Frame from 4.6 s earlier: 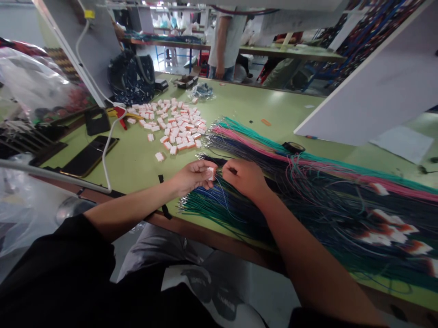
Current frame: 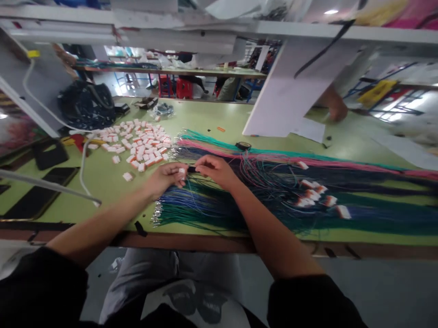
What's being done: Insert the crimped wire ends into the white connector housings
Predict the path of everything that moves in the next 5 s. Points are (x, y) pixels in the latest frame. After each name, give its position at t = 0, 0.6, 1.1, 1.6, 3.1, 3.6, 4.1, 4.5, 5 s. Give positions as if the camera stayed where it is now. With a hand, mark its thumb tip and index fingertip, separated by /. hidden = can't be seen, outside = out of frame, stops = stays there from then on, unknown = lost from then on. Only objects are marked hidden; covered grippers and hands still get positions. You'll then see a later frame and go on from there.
white and orange connector housing: (183, 172) (185, 174) (186, 176) (186, 180) (188, 182) (190, 183) (188, 181) (187, 177) (189, 175)
pink crimped wire: (205, 164) (226, 160) (225, 160) (224, 161) (219, 166) (218, 166) (217, 165) (219, 162) (222, 159)
teal crimped wire: hidden hidden hidden hidden (209, 137) (217, 139) (234, 130) (201, 155) (200, 164)
left hand: (189, 175)/(188, 169) (187, 175)/(189, 169) (188, 177)/(191, 171) (191, 177)/(192, 175) (193, 180)/(194, 179) (194, 180)/(197, 180) (192, 179)/(195, 178) (192, 176)/(191, 170) (192, 175)/(192, 170)
right hand: (197, 166)/(196, 167) (197, 170)/(196, 174) (196, 171)/(195, 177) (194, 175)/(193, 181) (211, 138)/(208, 142) (217, 140)/(217, 142) (229, 126)/(224, 130) (200, 164)/(195, 162) (202, 165)/(195, 165)

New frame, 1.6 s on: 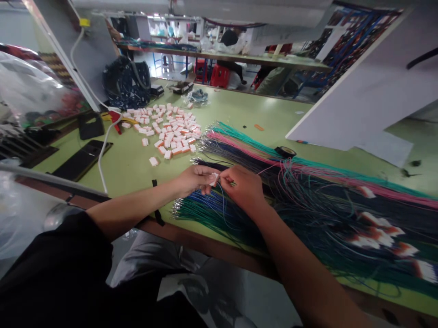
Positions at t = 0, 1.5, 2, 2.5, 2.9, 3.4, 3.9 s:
pink crimped wire: (266, 169) (258, 174) (255, 172) (255, 171) (258, 169) (262, 166) (265, 163)
teal crimped wire: hidden (246, 136) (253, 139) (279, 132) (234, 154) (231, 164) (226, 169)
right hand: (223, 176)/(221, 182) (250, 137)/(244, 142) (254, 140)/(252, 142) (274, 126)/(265, 130) (231, 165)/(224, 161) (233, 167)/(224, 164) (231, 169)/(226, 173)

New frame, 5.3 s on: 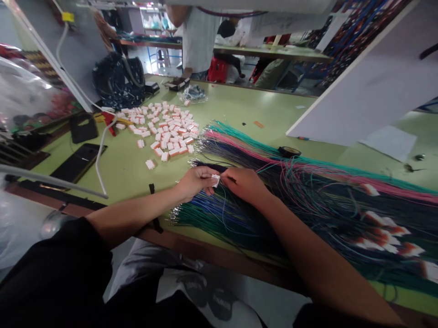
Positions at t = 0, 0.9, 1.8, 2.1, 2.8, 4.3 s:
white and orange connector housing: (215, 180) (247, 149) (281, 152) (283, 151) (270, 154) (283, 152)
left hand: (221, 180)/(219, 176) (249, 150)/(253, 148) (274, 170)/(275, 179) unknown
right hand: (223, 176)/(221, 183) (244, 175)/(244, 184) (272, 152)/(268, 153) (273, 147)/(273, 155) (288, 149)/(286, 153) (281, 172)/(274, 172)

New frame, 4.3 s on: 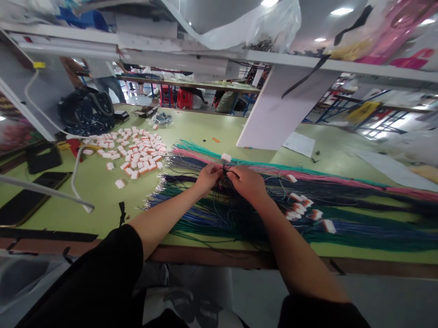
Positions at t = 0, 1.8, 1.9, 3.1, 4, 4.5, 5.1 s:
white and orange connector housing: (227, 158) (237, 165) (235, 164) (218, 154) (291, 181) (289, 177) (289, 177)
small black tool: hidden hidden hidden hidden (317, 197) (317, 180) (236, 149)
left hand: (223, 171)/(220, 172) (229, 175)/(227, 171) (224, 174)/(226, 173) (218, 165)/(216, 175) (276, 201)/(281, 200) (258, 212)/(259, 196) (157, 178)/(160, 167)

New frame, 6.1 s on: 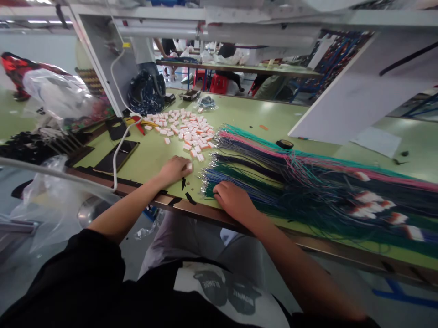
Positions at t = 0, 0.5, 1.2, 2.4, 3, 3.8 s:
white and orange connector housing: (189, 167) (200, 182) (214, 187) (215, 188) (217, 190) (213, 194)
dark green crimped wire: (213, 192) (222, 185) (227, 193) (225, 194) (222, 195) (234, 205)
left hand: (190, 169)/(189, 171) (202, 173)/(206, 178) (217, 190)/(219, 181) (218, 197)/(219, 183) (219, 198)/(220, 184) (215, 202)/(216, 192)
right hand: (217, 192)/(215, 196) (228, 183)/(225, 184) (230, 192)/(228, 199) (228, 194)/(227, 201) (224, 196)/(223, 202) (248, 179)/(246, 181)

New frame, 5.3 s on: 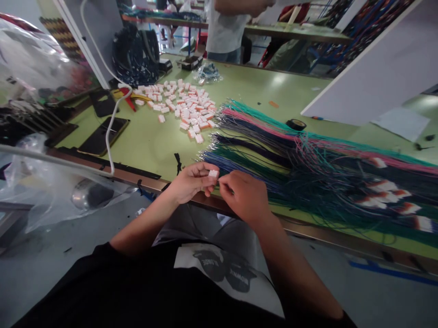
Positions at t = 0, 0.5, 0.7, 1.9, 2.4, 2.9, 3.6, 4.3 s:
blue crimped wire: (220, 179) (221, 181) (222, 181) (240, 192) hidden hidden hidden hidden
dark crimped wire: hidden hidden hidden (255, 155) (225, 171) (226, 182) (221, 183) (222, 184)
right hand: (224, 181)/(222, 191) (224, 182)/(220, 187) (226, 183)/(224, 189) (258, 155)/(255, 157) (229, 172)/(226, 174) (231, 181)/(229, 187) (224, 183)/(223, 191) (226, 185)/(221, 191)

